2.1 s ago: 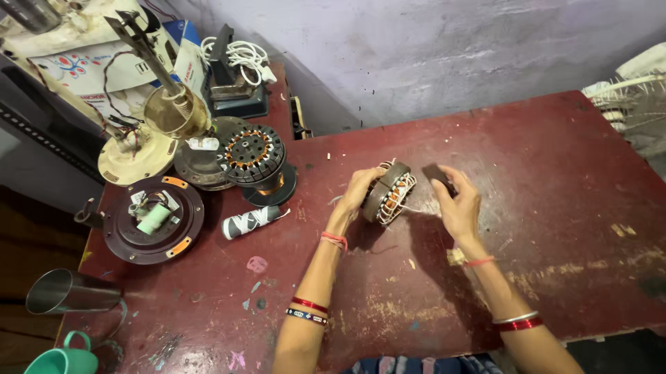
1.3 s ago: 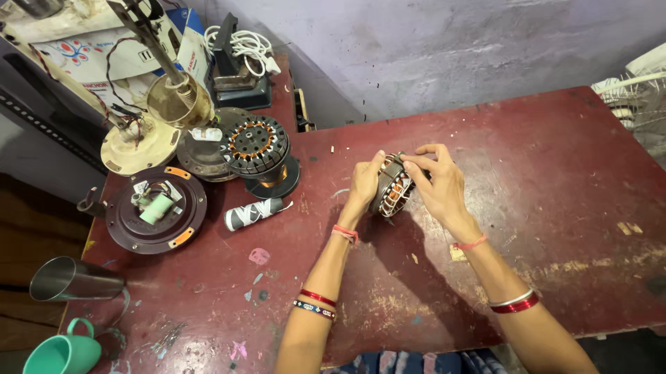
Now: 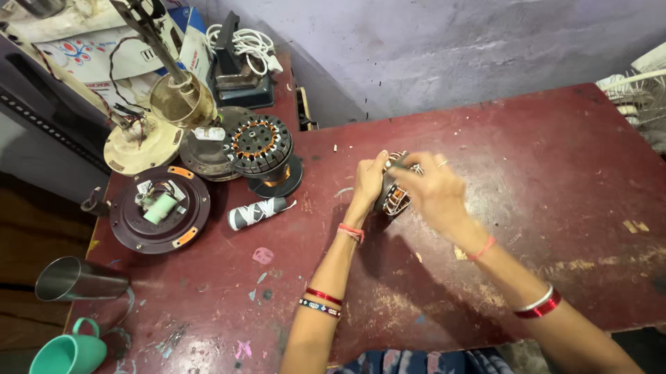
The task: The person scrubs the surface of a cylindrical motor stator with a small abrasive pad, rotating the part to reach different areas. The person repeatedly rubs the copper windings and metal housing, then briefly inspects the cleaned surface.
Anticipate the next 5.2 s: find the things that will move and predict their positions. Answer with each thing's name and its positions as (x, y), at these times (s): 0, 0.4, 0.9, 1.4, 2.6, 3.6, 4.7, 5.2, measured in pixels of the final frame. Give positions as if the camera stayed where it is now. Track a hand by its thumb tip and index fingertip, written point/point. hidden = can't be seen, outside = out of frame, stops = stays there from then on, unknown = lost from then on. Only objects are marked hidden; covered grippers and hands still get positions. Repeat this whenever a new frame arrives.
dark green abrasive pad: (403, 164) (407, 154) (406, 158) (414, 151) (409, 158) (409, 158) (406, 164) (433, 143)
right hand: (402, 177)/(396, 168) (405, 165)/(401, 158) (412, 164)/(403, 159) (407, 155)/(402, 151) (396, 167)/(393, 160) (404, 165)/(400, 160) (395, 174)/(390, 166) (433, 132)/(432, 125)

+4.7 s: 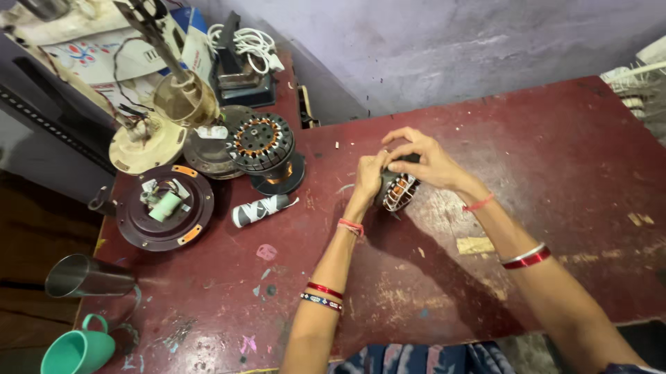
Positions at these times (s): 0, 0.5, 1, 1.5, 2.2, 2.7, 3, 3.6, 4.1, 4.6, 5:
dark green abrasive pad: (406, 161) (433, 141) (408, 146) (403, 154) (409, 154) (403, 159) (401, 160) (402, 161) (405, 155) (404, 159) (401, 160)
right hand: (396, 171)/(391, 163) (432, 130)/(431, 123) (417, 139)/(422, 125) (411, 153)/(411, 146) (409, 157)/(406, 153) (415, 166)/(405, 155) (407, 174)/(403, 159) (402, 175)/(398, 165) (411, 161)/(407, 152) (400, 177)/(398, 162) (398, 182)/(397, 168)

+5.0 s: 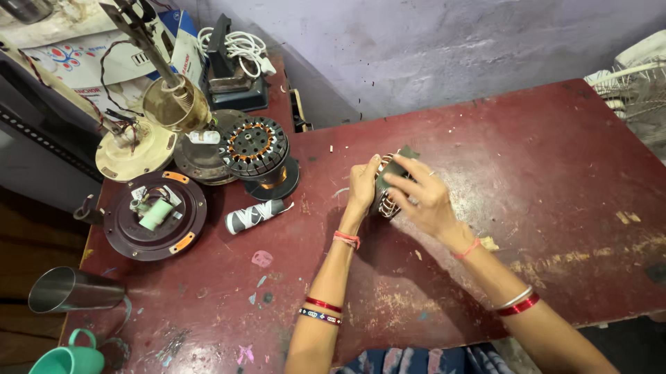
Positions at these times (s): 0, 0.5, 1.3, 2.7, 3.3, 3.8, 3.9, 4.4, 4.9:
right hand: (393, 188)/(391, 175) (402, 177)/(402, 159) (387, 192)/(390, 176) (398, 181)/(400, 159) (384, 208)/(383, 192) (386, 200)/(387, 174) (403, 172)/(401, 153) (397, 182)/(395, 159) (388, 207)/(388, 176)

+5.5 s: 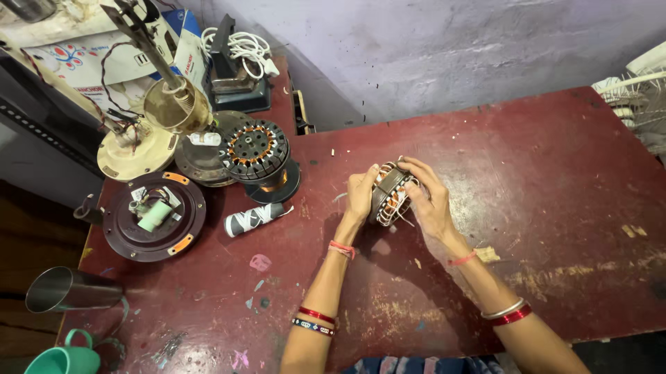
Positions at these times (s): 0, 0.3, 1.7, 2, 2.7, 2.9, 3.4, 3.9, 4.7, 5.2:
dark green abrasive pad: (402, 167) (400, 170) (397, 175) (400, 169) (402, 172) (401, 176) (400, 170) (391, 181) (394, 175) (397, 177)
left hand: (374, 167)/(385, 183) (374, 167)/(385, 186) (374, 168)/(387, 182) (374, 169)/(387, 185) (356, 166)/(386, 184) (372, 158)/(389, 180) (377, 166)/(386, 180) (371, 161)/(376, 186) stops
right hand: (398, 193)/(397, 169) (401, 189)/(399, 167) (396, 197)/(397, 169) (405, 182)/(403, 163) (414, 178)/(402, 169) (414, 182)/(401, 173) (416, 178)/(404, 169) (384, 207)/(381, 186) (397, 194)/(391, 177) (399, 195)/(396, 174)

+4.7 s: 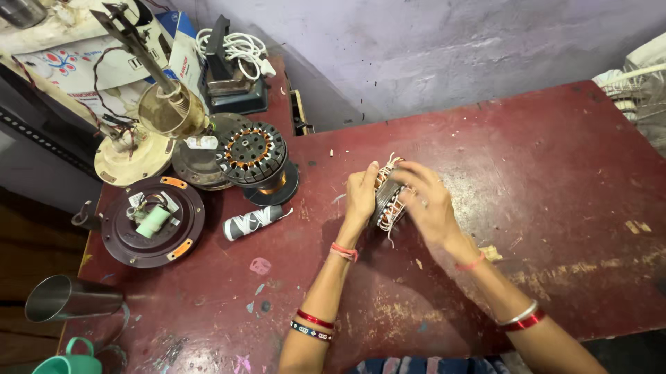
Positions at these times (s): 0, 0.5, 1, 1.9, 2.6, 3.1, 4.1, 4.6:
right hand: (400, 196)/(393, 178) (402, 196)/(398, 176) (394, 206)/(387, 188) (405, 185)/(398, 170) (398, 196)/(393, 177) (410, 181)/(399, 170) (396, 207)/(392, 186) (392, 210)/(388, 189)

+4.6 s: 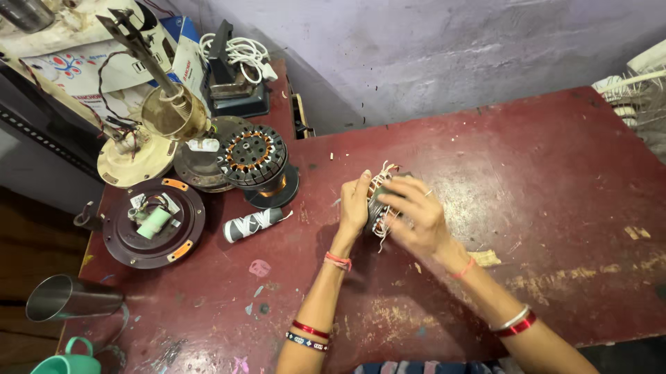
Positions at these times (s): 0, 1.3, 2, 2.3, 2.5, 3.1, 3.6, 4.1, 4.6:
right hand: (389, 218)/(385, 197) (383, 219)/(381, 200) (390, 213)/(390, 193) (393, 203)/(393, 185) (388, 210)/(388, 194) (385, 214)/(384, 200) (378, 227)/(379, 208) (384, 214)/(383, 197) (390, 206)/(386, 190)

